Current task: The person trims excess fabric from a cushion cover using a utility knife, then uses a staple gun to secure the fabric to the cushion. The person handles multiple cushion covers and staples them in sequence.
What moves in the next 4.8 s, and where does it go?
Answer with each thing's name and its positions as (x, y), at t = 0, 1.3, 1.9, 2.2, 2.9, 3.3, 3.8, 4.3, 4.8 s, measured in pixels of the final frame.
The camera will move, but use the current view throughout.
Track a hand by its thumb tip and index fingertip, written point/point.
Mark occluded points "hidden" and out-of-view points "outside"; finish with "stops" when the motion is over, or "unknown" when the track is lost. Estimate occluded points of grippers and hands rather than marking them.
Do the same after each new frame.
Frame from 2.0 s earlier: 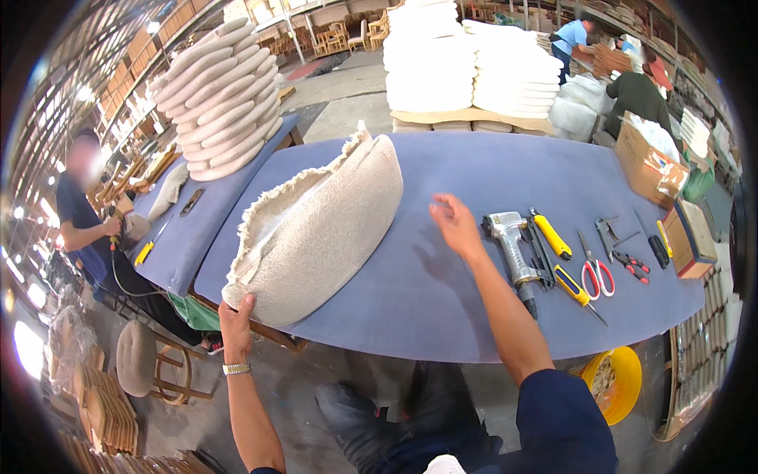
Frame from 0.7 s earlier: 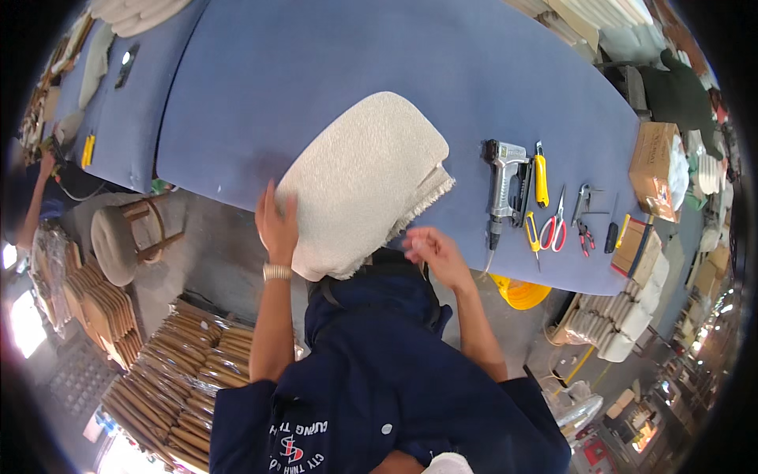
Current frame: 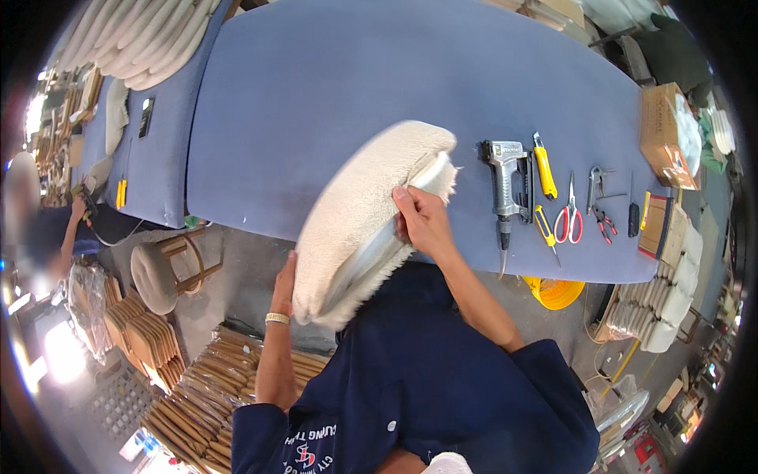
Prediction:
beige fabric-covered cushion: (367, 219) (415, 207) (402, 206) (401, 208) (400, 210) (397, 211) (401, 214) (399, 211) (393, 214)
silver pneumatic staple gun: (508, 181) (512, 169) (475, 231) (457, 236) (456, 239) (450, 242) (446, 242) (444, 249) (446, 256)
left hand: (290, 250)/(305, 256) (405, 218)/(394, 167) (414, 221)/(402, 171) (412, 227)/(404, 172) (410, 234)/(408, 173) (406, 234)/(408, 173) (418, 236)/(422, 177) (402, 246)/(396, 188) (400, 252)/(390, 192)
right hand: (396, 188)/(396, 217) (487, 190)/(500, 179) (458, 247)/(472, 200) (448, 256)/(453, 211) (449, 260)/(449, 215) (440, 262)/(446, 219) (433, 263)/(441, 219) (436, 258)/(441, 219) (441, 268)/(444, 231)

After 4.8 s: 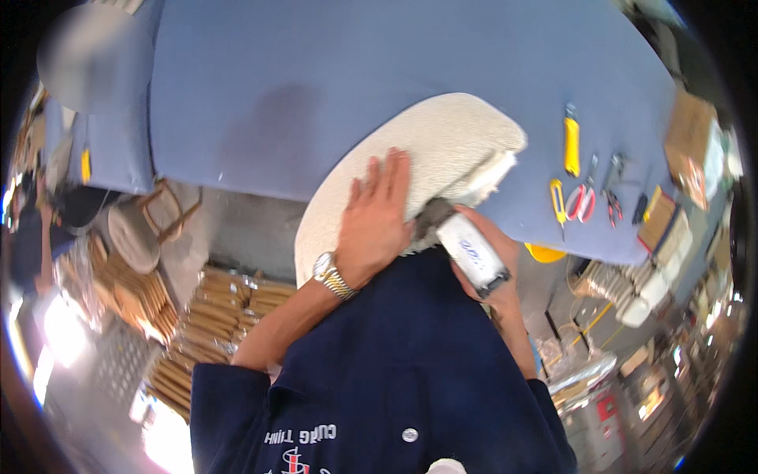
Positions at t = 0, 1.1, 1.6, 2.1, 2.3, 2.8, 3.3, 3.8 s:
beige fabric-covered cushion: (403, 178) (405, 184) (423, 170) (442, 170) (443, 168) (447, 158) (447, 159) (441, 163)
silver pneumatic staple gun: (467, 248) (451, 260) (464, 239) (498, 219) (493, 222) (488, 233) (484, 241) (480, 245)
left hand: (407, 220)/(401, 152) (402, 216)/(406, 156) (413, 187)/(433, 133) (441, 168)/(439, 126) (448, 199)/(445, 134) (434, 196)/(434, 133) (434, 203)/(440, 138) (433, 204)/(441, 141)
right hand: (454, 250)/(463, 208) (440, 266)/(446, 223) (447, 247)/(468, 199) (477, 225)/(496, 186) (475, 225)/(493, 189) (471, 238)/(486, 194) (469, 247)/(481, 203) (464, 250)/(476, 207)

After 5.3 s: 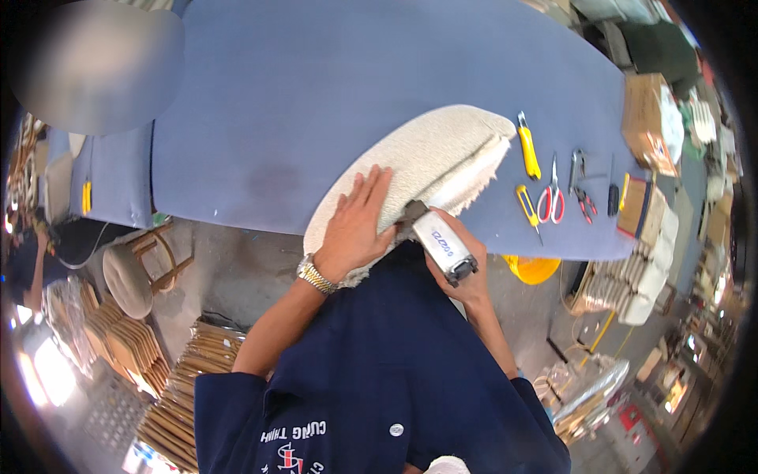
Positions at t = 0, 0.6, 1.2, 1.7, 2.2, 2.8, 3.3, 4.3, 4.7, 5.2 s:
beige fabric-covered cushion: (409, 184) (408, 187) (408, 188) (408, 189) (394, 178) (406, 172) (405, 174) stops
silver pneumatic staple gun: (441, 243) (434, 254) (431, 259) (421, 259) (425, 230) (428, 239) (428, 251) (424, 267) (416, 261) (412, 274)
left hand: (390, 229)/(387, 169) (387, 235)/(384, 173) (388, 235)/(386, 174) (382, 230)/(383, 171) (328, 180)/(338, 163) (387, 231)/(365, 171) (390, 236)/(369, 174) (385, 241)/(380, 175) (382, 261)/(359, 181) (374, 255)/(359, 192)
right hand: (426, 255)/(435, 210) (421, 263)/(427, 221) (416, 268)/(421, 224) (409, 268)/(411, 224) (416, 245)/(407, 201) (417, 251)/(413, 206) (416, 259)/(414, 215) (415, 275)/(406, 233) (404, 266)/(401, 227) (405, 284)/(398, 239)

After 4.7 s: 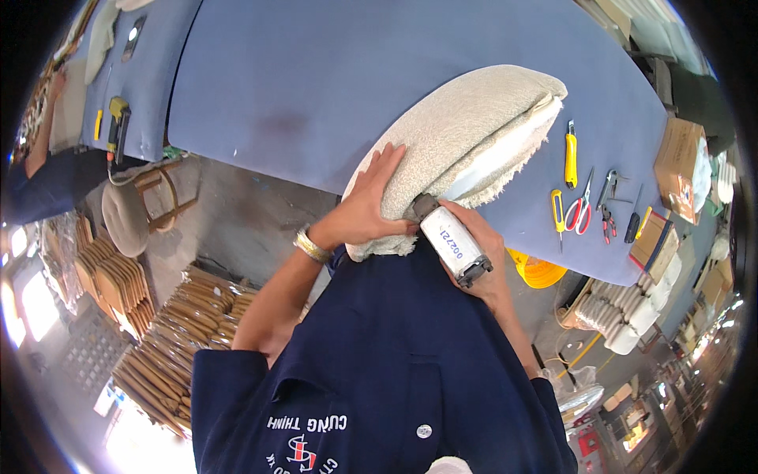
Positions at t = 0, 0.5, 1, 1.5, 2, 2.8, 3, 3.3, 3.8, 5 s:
beige fabric-covered cushion: (452, 152) (454, 152) (453, 149) (445, 138) (439, 117) (439, 122) stops
silver pneumatic staple gun: (452, 241) (448, 252) (442, 258) (404, 239) (419, 234) (438, 241) (438, 249) (431, 245) (428, 257) (424, 269)
left hand: (414, 234)/(403, 145) (403, 226)/(400, 157) (407, 226)/(402, 156) (388, 236)/(360, 159) (408, 207)/(373, 144) (407, 217)/(378, 153) (407, 220)/(381, 155) (417, 244)/(383, 155) (401, 236)/(377, 165) (405, 231)/(384, 167)
right hand: (438, 244)/(443, 201) (436, 263)/(439, 214) (435, 269)/(437, 221) (409, 244)/(407, 191) (429, 229)/(420, 184) (439, 249)/(430, 201) (440, 258)/(430, 209) (435, 250)/(425, 203) (430, 262)/(420, 213) (431, 271)/(424, 224)

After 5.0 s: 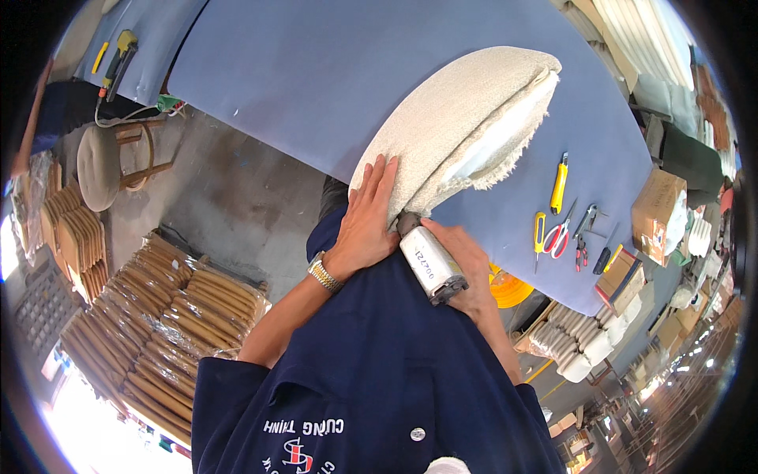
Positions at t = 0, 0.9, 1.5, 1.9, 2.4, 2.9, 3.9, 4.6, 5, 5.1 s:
beige fabric-covered cushion: (457, 130) (427, 90) (450, 80) (416, 52) (404, 97) (414, 100) (414, 204) (422, 193) (426, 201) (429, 207)
silver pneumatic staple gun: (431, 260) (512, 207) (548, 182) stops
large yellow utility knife: (559, 185) (559, 185) (540, 174) (521, 209) (511, 158) (525, 108) (525, 122) (561, 205) (505, 289) (500, 293)
left hand: (398, 225)/(393, 158) (377, 154)/(377, 80) (375, 117)/(412, 120) (347, 51)/(373, 50) (345, 108)/(368, 54) (396, 89)/(373, 63) (457, 151)/(416, 83) (489, 84)/(481, 72) (513, 99)/(498, 80) (515, 111)/(499, 95)
right hand: (423, 267)/(427, 219) (478, 196)/(499, 174) (527, 168)/(539, 168) (504, 192)/(508, 190) (497, 149)/(505, 150) (501, 97)/(504, 91) (529, 104)/(522, 89) (566, 175)/(580, 145) (481, 250)/(507, 219) (471, 257)/(496, 225)

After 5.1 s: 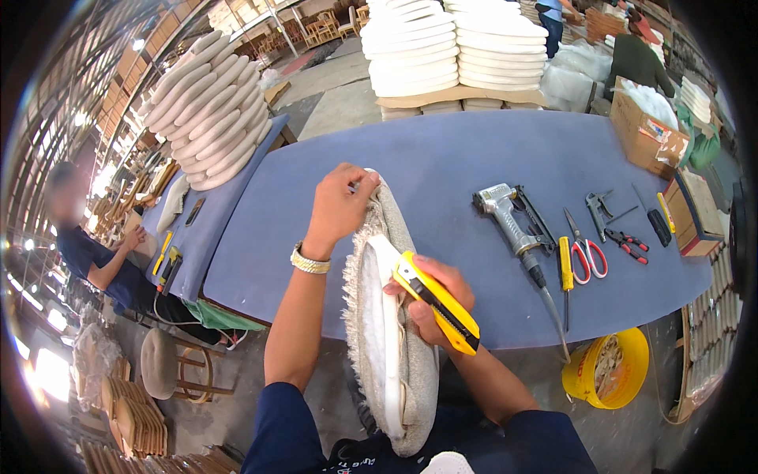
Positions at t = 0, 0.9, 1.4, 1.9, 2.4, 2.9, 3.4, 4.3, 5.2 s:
beige fabric-covered cushion: (393, 315) (374, 321) (382, 316) (378, 319) (411, 315) (414, 312) stops
large yellow utility knife: (431, 299) (404, 334) (435, 330) (413, 334) (469, 248) (431, 205) (433, 210) (434, 214) (444, 248)
left hand: (377, 179)/(371, 184) (337, 266)/(327, 231) (322, 238)/(318, 245) (372, 188)/(353, 199) (369, 188)/(373, 198) (374, 190)/(378, 197) (380, 187)/(383, 196) (379, 188)/(382, 198) (374, 194)/(377, 203)
right hand: (410, 307)/(415, 260) (383, 340)/(383, 306) (416, 338)/(420, 300) (394, 339)/(395, 305) (447, 227)/(445, 195) (399, 191)/(400, 176) (407, 200)/(408, 185) (409, 200)/(407, 183) (414, 232)/(416, 214)

